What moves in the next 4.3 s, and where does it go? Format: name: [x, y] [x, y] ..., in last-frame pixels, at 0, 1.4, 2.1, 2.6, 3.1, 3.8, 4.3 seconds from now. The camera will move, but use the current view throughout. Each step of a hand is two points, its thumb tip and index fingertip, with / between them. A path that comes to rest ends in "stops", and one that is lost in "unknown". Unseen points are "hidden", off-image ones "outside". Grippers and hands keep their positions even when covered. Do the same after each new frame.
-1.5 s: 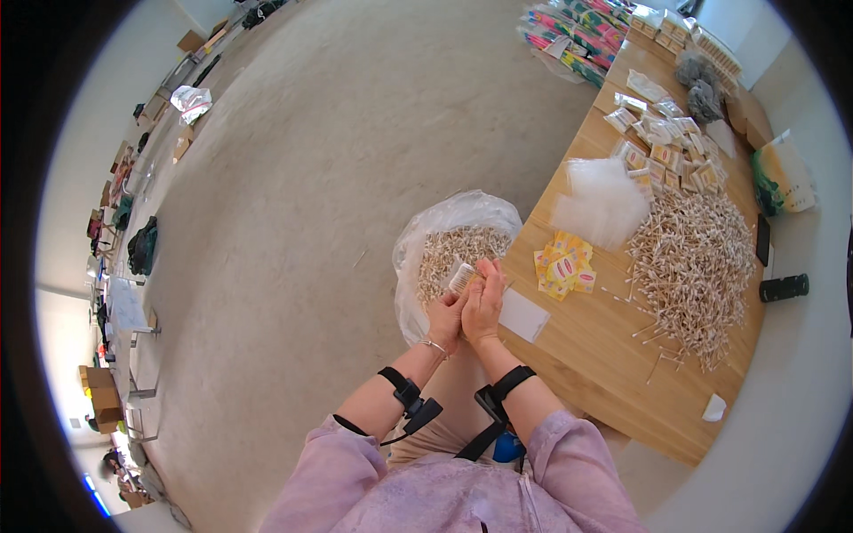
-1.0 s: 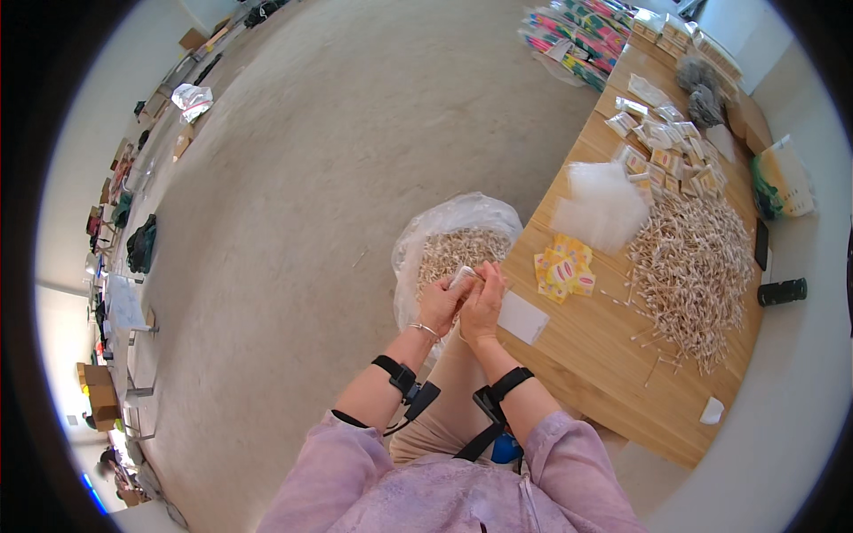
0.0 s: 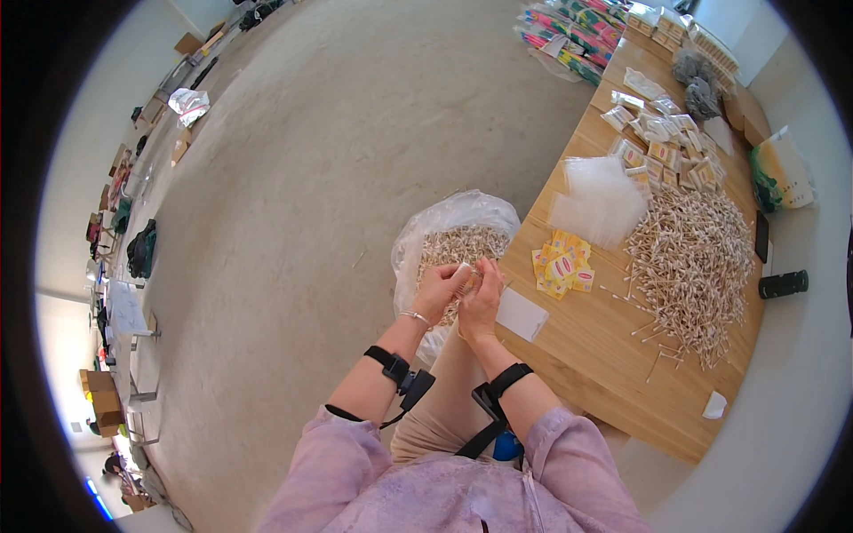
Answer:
clear packet of cotton swabs with yellow label: [465, 278] [459, 269] [464, 286] [552, 357] [557, 373] [554, 385] [558, 389]
left hand: [469, 272]/[470, 274] [467, 266]/[462, 270] [473, 277]/[471, 275] [567, 374]/[574, 358] [564, 401]/[577, 393] [559, 405]/[568, 396] [559, 414]/[571, 403]
right hand: [477, 278]/[482, 260] [466, 277]/[493, 254] [518, 268]/[492, 253] [566, 325]/[564, 322] [583, 383]/[580, 367] [569, 400]/[578, 400] [585, 400]/[590, 391]

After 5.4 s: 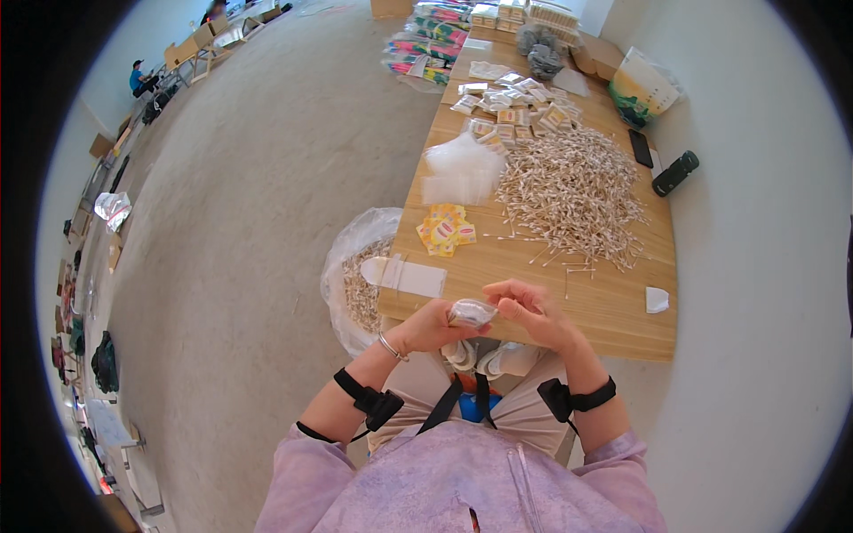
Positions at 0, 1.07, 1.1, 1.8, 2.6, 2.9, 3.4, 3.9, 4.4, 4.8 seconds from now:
clear packet of cotton swabs with yellow label: [472, 313] [472, 315] [473, 316] [480, 313] [486, 320] [487, 316] [484, 311] [484, 296] [489, 304] [492, 304]
left hand: [477, 336]/[488, 323] [480, 335]/[490, 322] [480, 335]/[490, 322] [489, 338]/[500, 324] [490, 343]/[501, 333] [493, 338]/[502, 327] [494, 334]/[498, 323] [494, 305]/[496, 290] [487, 306]/[487, 301] [488, 311]/[487, 297]
right hand: [498, 304]/[490, 298] [503, 323]/[508, 315] [503, 323]/[508, 316] [505, 319]/[507, 311] [493, 310]/[486, 304] [492, 307]/[490, 302] [480, 307]/[481, 303] [497, 302]/[495, 293] [497, 304]/[500, 303] [493, 314]/[491, 295]

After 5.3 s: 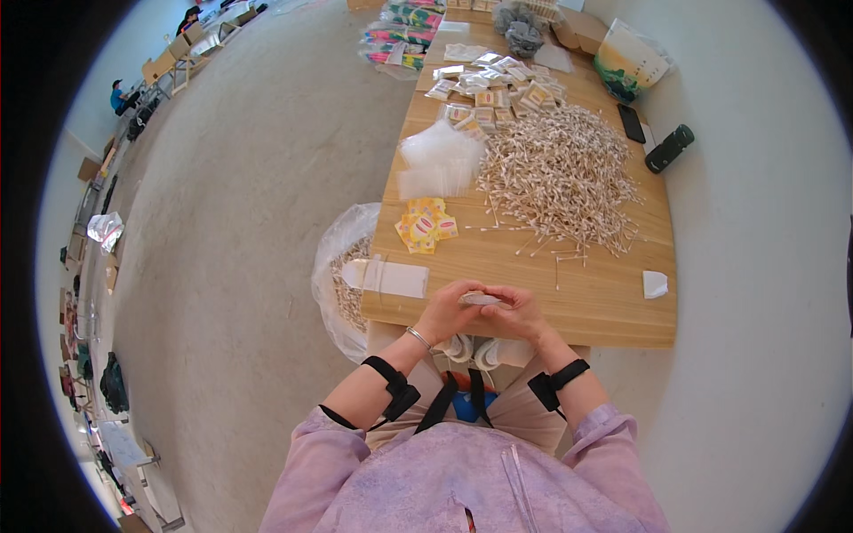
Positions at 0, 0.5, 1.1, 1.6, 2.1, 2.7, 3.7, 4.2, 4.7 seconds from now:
right hand: [485, 305]/[482, 290] [488, 299]/[484, 301] [487, 300]/[486, 292] [488, 299]/[486, 297] [495, 304]/[492, 296] [483, 307]/[487, 295] [500, 304]/[497, 290] [506, 309]/[500, 300] [485, 300]/[487, 293]

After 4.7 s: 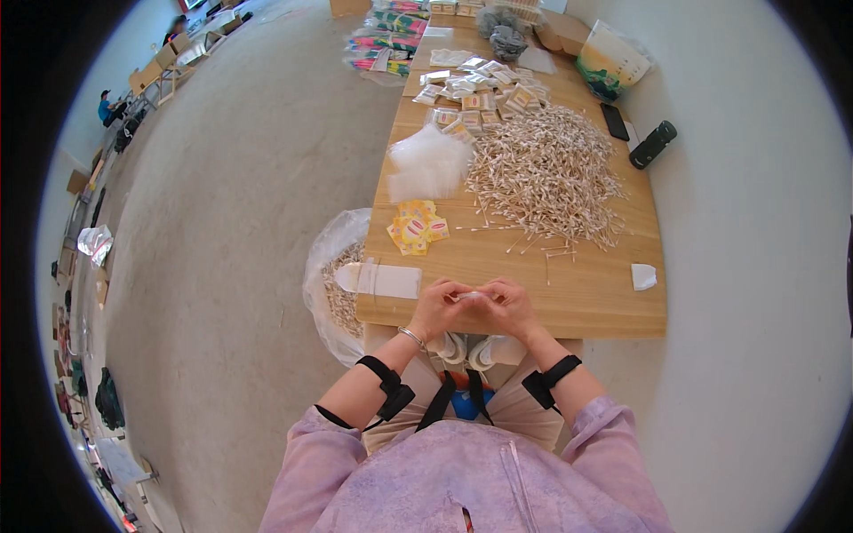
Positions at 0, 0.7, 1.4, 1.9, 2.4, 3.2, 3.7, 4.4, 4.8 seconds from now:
clear packet of cotton swabs with yellow label: [472, 296] [475, 298] [476, 296] [476, 293] [477, 297] [478, 310] [484, 312] [467, 294] [475, 309]
left hand: [472, 300]/[470, 291] [469, 297]/[470, 295] [467, 306]/[469, 290] [467, 301]/[468, 288] [465, 306]/[471, 297] [466, 279]/[467, 286] [482, 317]/[491, 295] [463, 300]/[455, 275] [473, 308]/[473, 300]
right hand: [478, 299]/[479, 292] [480, 295]/[481, 295] [478, 304]/[476, 290] [486, 302]/[482, 287] [491, 304]/[488, 295] [484, 281]/[488, 289] [479, 285]/[482, 291] [478, 296]/[480, 293] [480, 309]/[480, 304]

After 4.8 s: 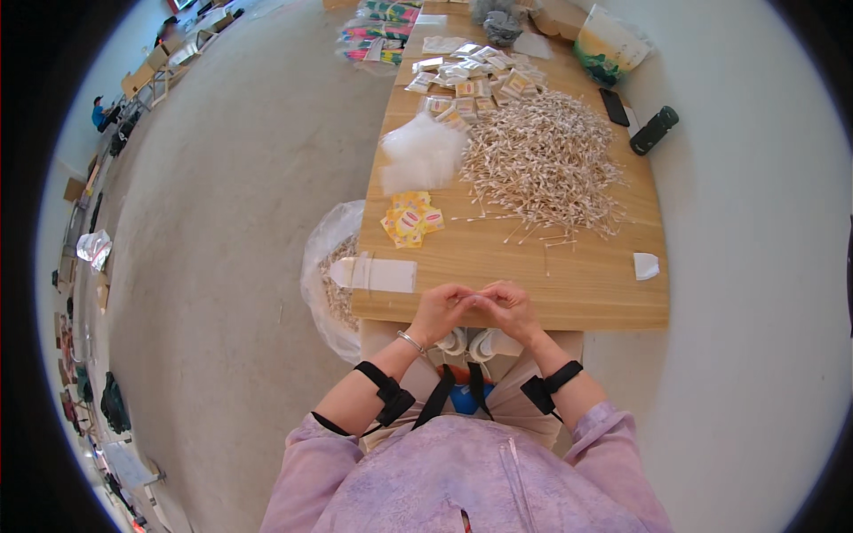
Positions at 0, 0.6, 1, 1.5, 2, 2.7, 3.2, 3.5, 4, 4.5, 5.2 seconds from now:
clear packet of cotton swabs with yellow label: [473, 301] [474, 298] [477, 303] [477, 299] [456, 304] [448, 288] [446, 263] hidden hidden hidden hidden
small empty clear plastic bag: hidden hidden hidden hidden hidden hidden hidden hidden [408, 184] [416, 225] [336, 259]
left hand: [471, 300]/[472, 292] [467, 298]/[468, 296] [456, 317]/[468, 300] [461, 307]/[469, 294] [449, 301]/[446, 296] [439, 281]/[436, 281] [412, 283]/[418, 283] [408, 285]/[409, 286] [410, 289]/[406, 290] [411, 282]/[412, 282] [352, 271]/[358, 273]
right hand: [479, 302]/[479, 296] [482, 303]/[481, 298] [493, 316]/[485, 301] [492, 311]/[484, 295] [460, 301]/[460, 299] [454, 284]/[454, 281] [464, 245]/[465, 248] [481, 158]/[484, 155] [416, 192]/[422, 175] [414, 227]/[428, 229] [372, 262]/[369, 261]

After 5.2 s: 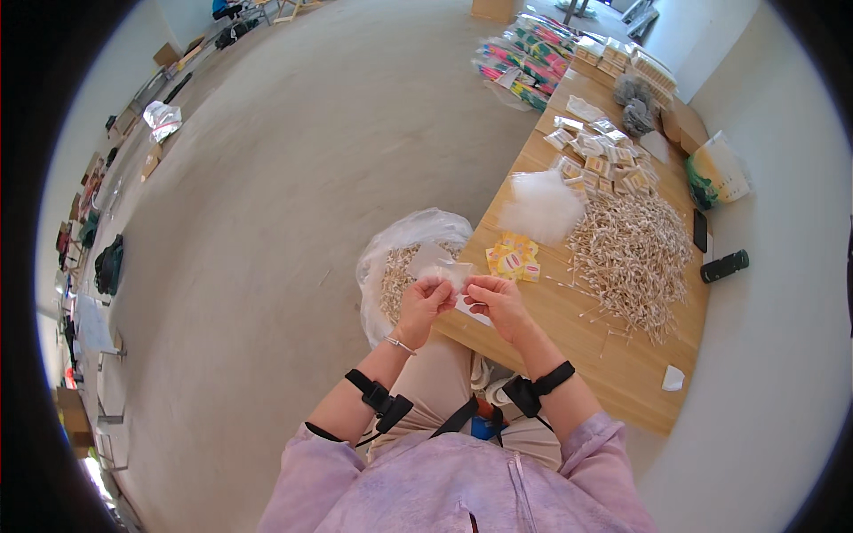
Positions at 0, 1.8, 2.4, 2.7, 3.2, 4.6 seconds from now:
small empty clear plastic bag: [437, 265] [404, 268] [403, 255] [406, 257] [418, 263] [461, 273]
left hand: [447, 283]/[450, 287] [413, 296]/[408, 299] [417, 280]/[413, 282] [419, 285]/[413, 286] [438, 296]/[428, 290] [534, 335]/[546, 312]
right hand: [470, 284]/[466, 281] [434, 286]/[437, 287] [433, 265]/[434, 266] [439, 265]/[439, 265] [442, 271]/[443, 268] [564, 319]/[565, 311]

